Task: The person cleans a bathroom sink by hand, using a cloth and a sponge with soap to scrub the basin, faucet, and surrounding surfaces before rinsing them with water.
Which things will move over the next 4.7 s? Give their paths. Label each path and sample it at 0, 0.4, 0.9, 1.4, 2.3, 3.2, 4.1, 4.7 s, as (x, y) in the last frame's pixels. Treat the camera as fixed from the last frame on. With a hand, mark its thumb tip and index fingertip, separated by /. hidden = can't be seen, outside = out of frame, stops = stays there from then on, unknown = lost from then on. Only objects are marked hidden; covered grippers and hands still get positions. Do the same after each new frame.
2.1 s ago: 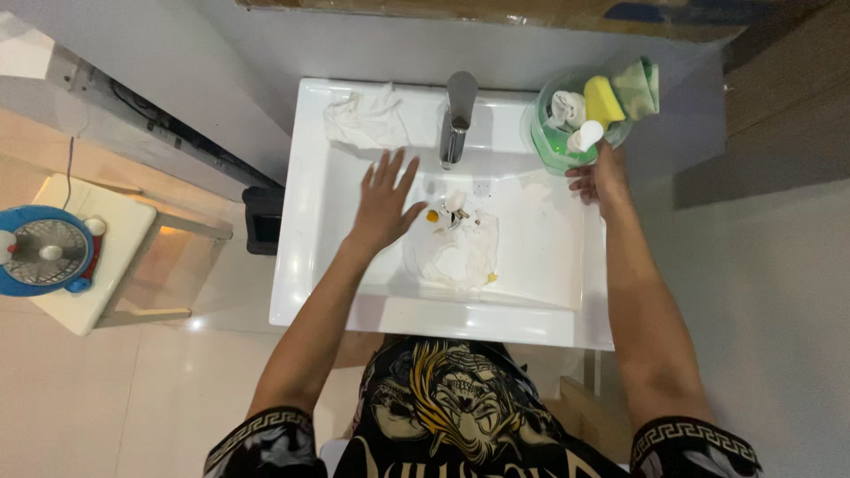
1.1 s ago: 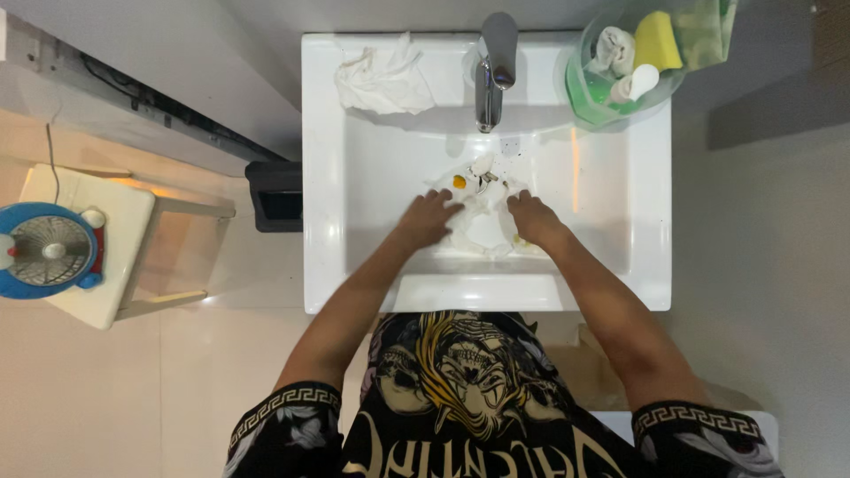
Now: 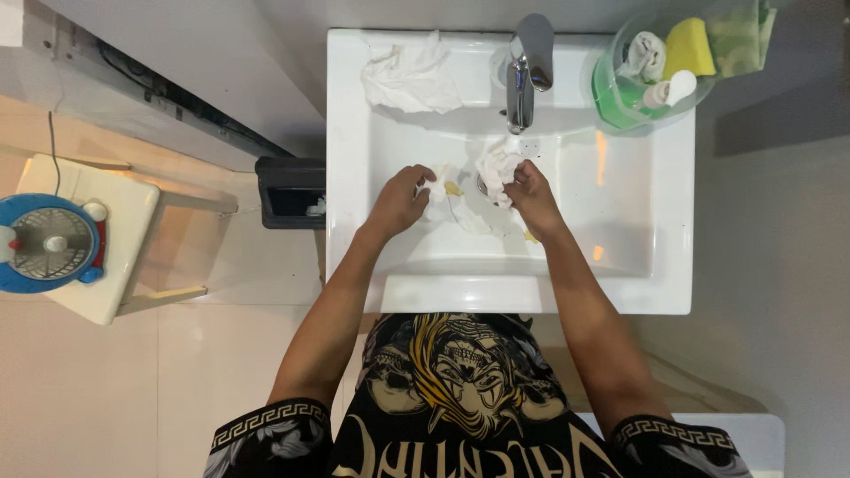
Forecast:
crumpled white tissue: (410, 78) (410, 78) (446, 138) (454, 178) (434, 171) (377, 161) (255, 207) (292, 209)
soiled white tissue: (497, 170) (500, 164) (492, 152) (531, 160) (526, 187) (402, 161) hidden hidden
left hand: (428, 193)/(431, 179) (413, 138)/(427, 114) (424, 158)/(435, 146) (428, 181)/(441, 158) (430, 181)/(424, 161) (384, 186)/(372, 153) (243, 216)/(232, 196) (267, 191)/(257, 192)
right hand: (502, 189)/(504, 177) (511, 181)/(505, 160) (503, 175)/(490, 153) (534, 165)/(535, 151) (523, 198)/(528, 179) (403, 168)/(400, 146) (249, 171)/(237, 164) (252, 205)/(227, 197)

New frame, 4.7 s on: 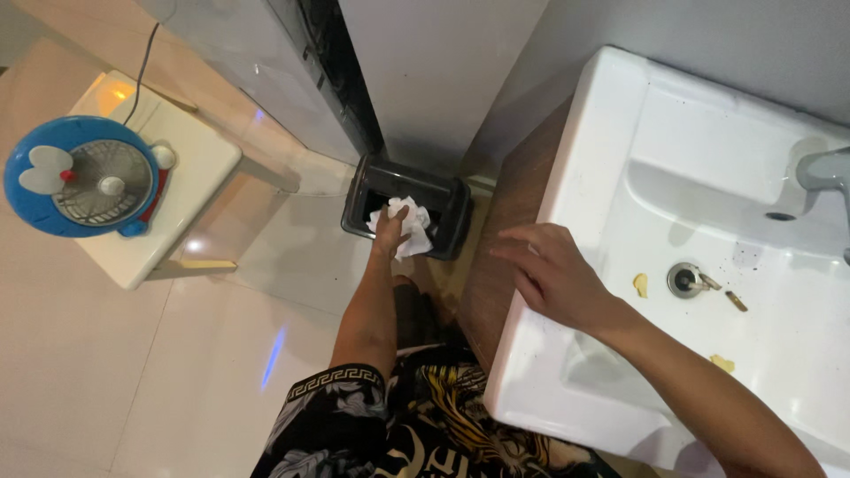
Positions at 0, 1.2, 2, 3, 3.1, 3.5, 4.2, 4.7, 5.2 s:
yellow food scrap: (721, 362) hidden (736, 332) hidden hidden hidden (765, 303) (777, 298) (439, 188)
yellow food scrap: (640, 284) (640, 284) (643, 294) hidden hidden hidden (728, 281) (727, 258) (427, 181)
brown cigarette butts: (728, 295) (728, 295) (728, 295) (723, 297) (723, 298) (721, 299) (721, 286) (707, 270) (431, 185)
left hand: (407, 207)/(385, 201) (521, 191)/(520, 188) (638, 283)/(652, 271) (690, 281)/(697, 275) (687, 281)/(695, 277) (674, 280)/(679, 275) (730, 285)/(730, 271) (718, 269)/(733, 253) (424, 184)/(430, 167)
right hand: (517, 270)/(496, 254) (695, 305)/(690, 298) (723, 324)/(715, 316) (712, 304)/(710, 292) (709, 302)/(705, 290) (722, 309)/(726, 297) (732, 291)/(729, 280) (723, 253)/(703, 244) (437, 178)/(434, 168)

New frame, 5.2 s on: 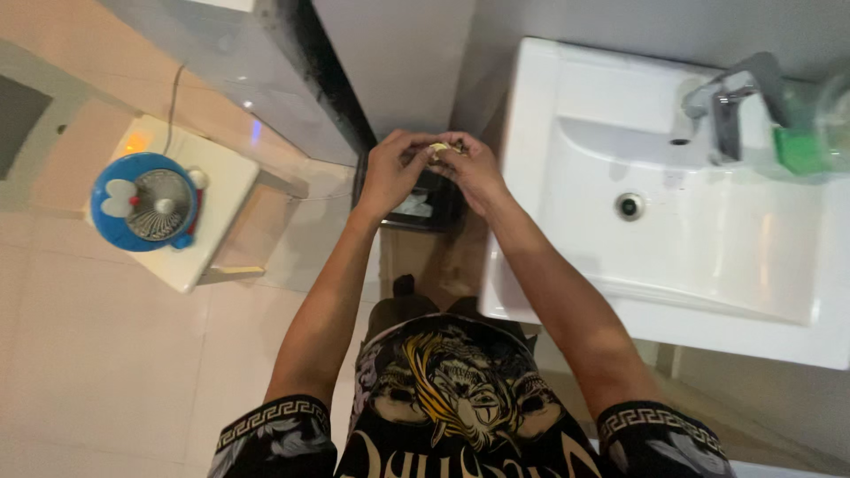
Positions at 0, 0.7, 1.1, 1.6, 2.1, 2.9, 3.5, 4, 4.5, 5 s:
yellow food scrap: (440, 150) (423, 198) (411, 198) hidden hidden hidden hidden hidden hidden hidden
yellow food scrap: (432, 149) (381, 195) hidden hidden hidden hidden hidden hidden hidden hidden
chrome faucet lever: (766, 85) (766, 85) (766, 85) (766, 85) (766, 85) (766, 85) (824, 73) (756, 80) (756, 80) (809, 64)
left hand: (429, 152)/(432, 139) (391, 191)/(392, 186) (390, 182)/(391, 176) (496, 140)/(495, 137) (672, 159)/(669, 154) (749, 198)/(738, 204) (709, 148)/(713, 157) (711, 172)/(698, 172) (726, 186)/(719, 184) outside
right hand: (441, 149)/(437, 142) (431, 192)/(431, 190) (434, 182)/(435, 178) (544, 165)/(540, 160) (792, 226)/(792, 217) (801, 191)/(747, 191) (846, 112)/outside (713, 155)/(688, 153) (727, 179)/(712, 176) outside

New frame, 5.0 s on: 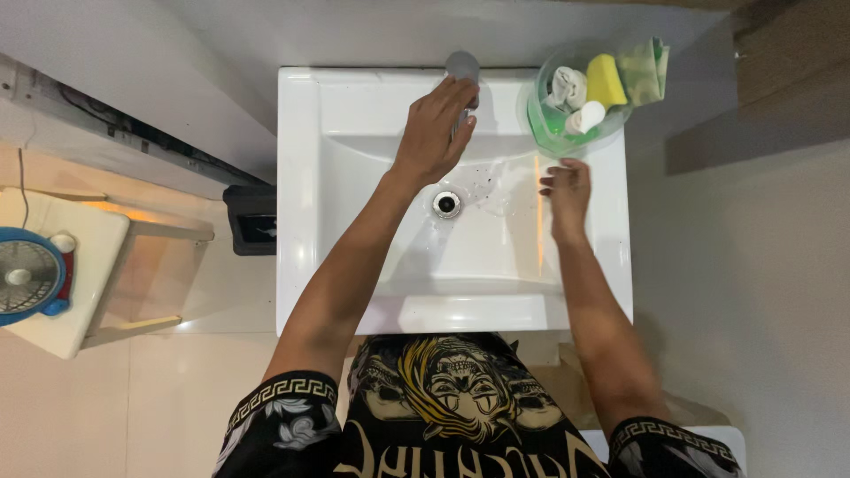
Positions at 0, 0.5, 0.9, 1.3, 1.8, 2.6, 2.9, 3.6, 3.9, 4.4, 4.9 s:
clear plastic tub of cleaning supplies: (578, 104) (578, 96) (568, 131) (527, 173) (408, 168) (321, 96) (320, 91) (311, 83) (311, 83) (311, 89) (315, 98)
steel wool scrubber: hidden hidden hidden hidden hidden hidden hidden (325, 112) (323, 112) (322, 110) (396, 134)
rolled white cloth: (566, 89) (566, 89) (555, 124) (514, 177) (389, 179) (317, 102) (313, 97) (313, 78) (309, 73) (305, 77) (315, 107)
left hand: (471, 123)/(475, 91) (440, 145)/(443, 123) (433, 168)/(438, 153) (463, 169)/(460, 149) (366, 175)/(359, 156) (305, 115)/(276, 115) (302, 119)/(277, 113) (312, 102)/(300, 90) (312, 97)/(298, 84) (302, 99)/(290, 86) (305, 121)/(295, 107)
right hand: (556, 172)/(559, 162) (601, 100)/(610, 110) (599, 134)/(609, 129) (563, 165)/(575, 159) (443, 151)/(449, 142) (354, 152)/(327, 137) (352, 137)/(324, 118) (327, 126)/(337, 118) (329, 112)/(338, 97) (332, 127)/(340, 110) (414, 119)/(398, 117)

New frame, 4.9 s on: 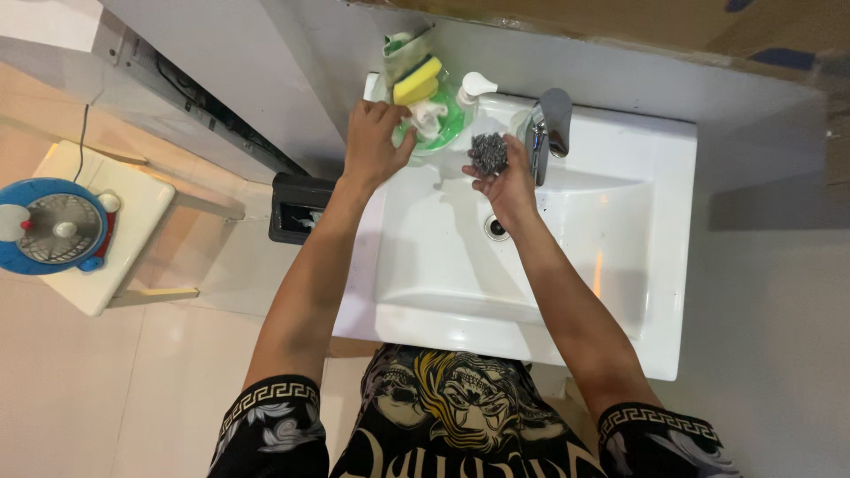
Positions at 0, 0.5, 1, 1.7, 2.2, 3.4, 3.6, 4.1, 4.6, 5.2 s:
steel wool scrubber: (487, 154) (477, 154) (473, 155) (493, 115) (490, 108) (500, 213) (520, 205) (518, 192) (539, 205) (551, 163)
left hand: (411, 130)/(406, 114) (417, 146)/(422, 120) (401, 99)/(393, 83) (457, 129)/(475, 80) (453, 134)/(474, 81) (480, 162)/(498, 137) (535, 167)/(555, 146) (553, 139)/(567, 128) (532, 174)/(547, 152) (478, 229)/(486, 211)
right hand: (510, 143)/(492, 138) (479, 153)/(482, 140) (472, 157)/(474, 139) (496, 121)/(499, 103) (494, 113)/(498, 91) (500, 213)/(495, 201) (522, 205)/(520, 195) (515, 196)/(518, 177) (539, 194)/(535, 188) (549, 169)/(549, 159)

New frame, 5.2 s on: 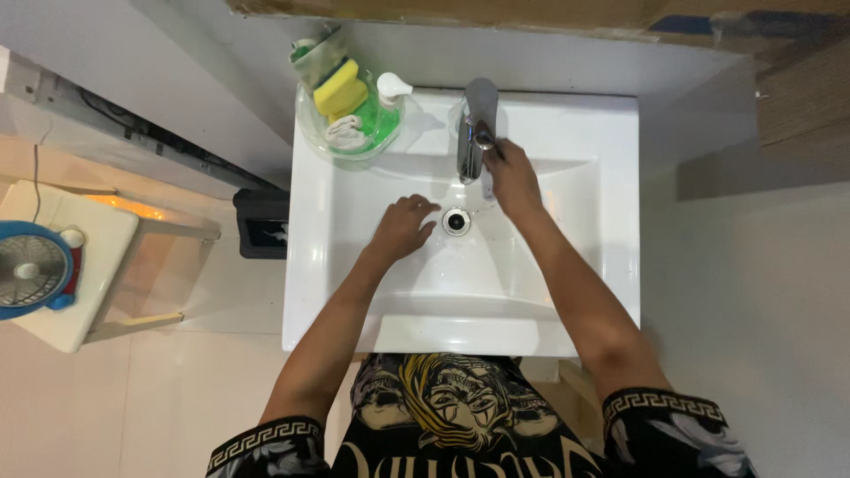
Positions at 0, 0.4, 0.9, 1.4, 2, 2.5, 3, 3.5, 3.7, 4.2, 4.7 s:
clear plastic tub of cleaning supplies: (349, 116) (349, 116) (349, 116) (349, 116) (349, 116) (349, 116) (349, 116) (349, 116) (349, 116) (349, 116) (367, 112)
steel wool scrubber: (493, 150) (501, 137) (508, 137) (507, 141) (557, 130) (559, 131) (519, 125) (511, 118) (510, 164) (494, 242) (494, 251)
left hand: (432, 224)/(438, 205) (447, 197)/(452, 171) (450, 185)/(446, 142) (449, 181)/(448, 142) (449, 180)/(450, 140) (449, 183)/(451, 140) (449, 187)/(450, 142) (450, 188)/(451, 140) (449, 188)/(453, 146) (408, 181)/(417, 171) (346, 106)/(330, 77)
right hand: (492, 157)/(491, 147) (509, 153)/(503, 131) (512, 158)/(502, 135) (511, 161)/(501, 141) (549, 138)/(540, 128) (559, 144)/(554, 134) (518, 149)/(516, 128) (506, 141)/(503, 116) (519, 178)/(507, 157) (499, 251)/(494, 233) (482, 223)/(478, 212)

